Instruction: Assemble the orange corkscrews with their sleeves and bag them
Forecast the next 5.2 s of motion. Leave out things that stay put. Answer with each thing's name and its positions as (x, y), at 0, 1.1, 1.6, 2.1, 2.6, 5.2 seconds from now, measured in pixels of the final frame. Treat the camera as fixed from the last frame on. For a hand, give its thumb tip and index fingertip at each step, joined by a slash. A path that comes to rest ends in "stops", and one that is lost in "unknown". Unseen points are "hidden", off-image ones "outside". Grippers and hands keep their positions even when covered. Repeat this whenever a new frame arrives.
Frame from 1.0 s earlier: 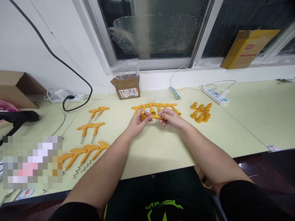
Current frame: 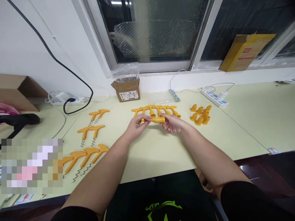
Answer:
orange T-handle corkscrew: (146, 120) (128, 115) stops
orange flared plastic sleeve: (159, 120) (130, 122) stops
orange T-handle corkscrew: (96, 131) (96, 131) (96, 131) (113, 124) (117, 116) (154, 136)
orange flared plastic sleeve: (194, 117) (194, 117) (194, 117) (194, 117) (194, 117) (183, 106)
left hand: (151, 121)/(149, 122) (130, 119)/(129, 116) (118, 116)/(115, 113) (112, 128)/(114, 121) (118, 113)/(115, 110) unknown
right hand: (159, 113)/(161, 123) (155, 124)/(155, 124) (161, 119)/(160, 118) (191, 109)/(192, 107) (194, 116)/(194, 111) (179, 108)/(180, 104)

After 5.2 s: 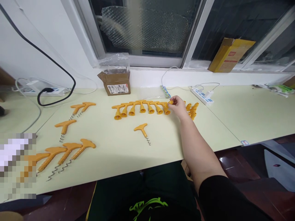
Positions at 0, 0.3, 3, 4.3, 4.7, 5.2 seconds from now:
orange T-handle corkscrew: (143, 131) (143, 131) hidden (133, 114) (132, 114) (137, 116)
orange flared plastic sleeve: (171, 102) (171, 102) (168, 101) (154, 112) (152, 112) (150, 115)
right hand: (169, 104)/(170, 100) (169, 104)/(170, 101) (165, 103)/(169, 99) (154, 115)/(155, 110) (153, 116)/(154, 111) (149, 119)/(151, 113)

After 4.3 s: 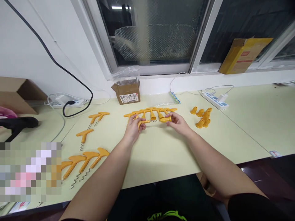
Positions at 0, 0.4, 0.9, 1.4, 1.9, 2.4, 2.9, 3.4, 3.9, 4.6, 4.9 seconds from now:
orange T-handle corkscrew: (144, 122) (143, 122) (149, 124) (152, 128) (147, 126) stops
orange flared plastic sleeve: (165, 120) (164, 120) (162, 123) (162, 129) (160, 126) (160, 125) (157, 127) stops
left hand: (142, 118)/(137, 116) (141, 118)/(139, 115) (154, 124)/(148, 120) (159, 130)/(150, 125) (155, 126)/(145, 122) (155, 126)/(144, 121) (154, 123)/(145, 122) (153, 122)/(146, 122) (154, 123)/(146, 121) (154, 122)/(146, 122) (153, 122)/(145, 124)
right hand: (166, 123)/(167, 118) (165, 124)/(165, 118) (161, 127)/(162, 121) (160, 121)/(163, 131) (162, 124)/(163, 126) (161, 128)/(162, 123) (160, 129)/(160, 125) (160, 129)/(160, 126) stops

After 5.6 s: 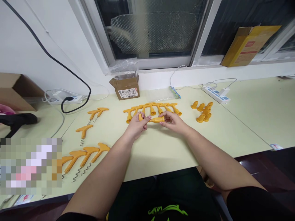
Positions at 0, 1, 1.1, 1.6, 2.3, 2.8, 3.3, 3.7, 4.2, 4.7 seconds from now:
orange T-handle corkscrew: (144, 119) (156, 121) stops
orange flared plastic sleeve: (158, 120) (164, 124) (162, 126) (157, 129) stops
orange T-handle corkscrew: (100, 152) (100, 152) (100, 152) (100, 152) (116, 151) (136, 125) (137, 114) (141, 115) (144, 117) (148, 122)
orange flared plastic sleeve: (201, 118) (201, 118) (201, 118) (201, 118) (201, 118) (200, 118) (183, 109) (163, 109) (158, 117) (161, 121)
left hand: (153, 116)/(142, 118) (148, 115)/(143, 113) (147, 116)/(144, 115) (109, 147)/(105, 140) (122, 150)/(123, 149) (137, 120)/(135, 120) (141, 113)/(134, 112) (146, 116)/(138, 115) (151, 118)/(145, 115) (157, 123)/(146, 118)
right hand: (159, 124)/(159, 118) (161, 130)/(169, 125) (159, 134)/(165, 129) (160, 135)/(158, 131) (201, 115)/(202, 113) (196, 119)/(199, 119) (181, 113)/(179, 107) (165, 112)/(165, 107) (158, 121)/(158, 116) (157, 118)/(160, 119)

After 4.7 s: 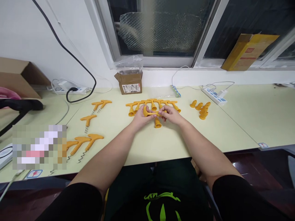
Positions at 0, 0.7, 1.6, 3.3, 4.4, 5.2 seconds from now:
orange flared plastic sleeve: (162, 113) (160, 112) (161, 111) (160, 112) (156, 112) (143, 125)
left hand: (157, 116)/(147, 111) (155, 114)/(144, 111) (157, 115)/(147, 112) (155, 112)/(145, 113) (151, 109)/(143, 110) (147, 120)/(143, 112)

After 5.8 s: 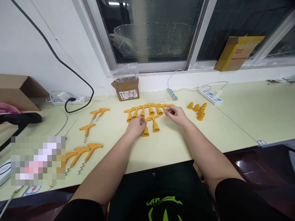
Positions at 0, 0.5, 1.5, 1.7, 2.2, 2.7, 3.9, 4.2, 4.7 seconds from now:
orange T-handle corkscrew: (91, 152) (89, 151) (119, 120) (136, 110) (140, 115) (148, 120) (147, 120) (148, 122) (161, 122)
orange flared plastic sleeve: (201, 117) (201, 117) (184, 109) (165, 107) (162, 112) (160, 118) (160, 118) (160, 121) (172, 125)
left hand: (146, 124)/(145, 122) (91, 153)/(91, 149) (122, 115)/(121, 113) (136, 108)/(136, 108) (142, 111)/(138, 114) (152, 122)/(147, 121) (154, 123)/(152, 121) (154, 124)/(153, 122) (150, 123)/(146, 112)
right hand: (166, 112)/(167, 114) (205, 117)/(206, 113) (182, 114)/(181, 110) (165, 110)/(164, 106) (162, 114)/(163, 109) (158, 113)/(161, 120) (160, 120)/(159, 115) (159, 114)/(160, 121) (169, 124)/(172, 122)

